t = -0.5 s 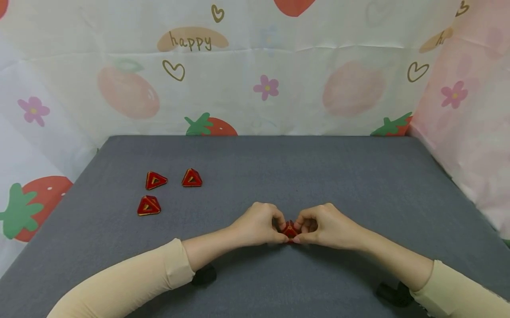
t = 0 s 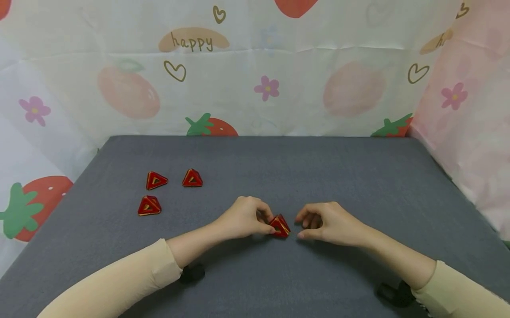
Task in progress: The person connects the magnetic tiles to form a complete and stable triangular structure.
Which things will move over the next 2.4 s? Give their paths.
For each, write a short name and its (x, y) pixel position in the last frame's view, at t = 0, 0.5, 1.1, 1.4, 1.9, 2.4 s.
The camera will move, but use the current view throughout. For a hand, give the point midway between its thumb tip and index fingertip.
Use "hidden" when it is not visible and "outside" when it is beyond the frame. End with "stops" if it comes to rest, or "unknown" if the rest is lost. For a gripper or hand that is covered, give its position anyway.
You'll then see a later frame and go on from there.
red triangular magnetic tile assembly: (279, 226) (236, 211) (194, 198) (188, 198) stops
left hand: (269, 223) (230, 209) (193, 200) (188, 200) (188, 202) (185, 205)

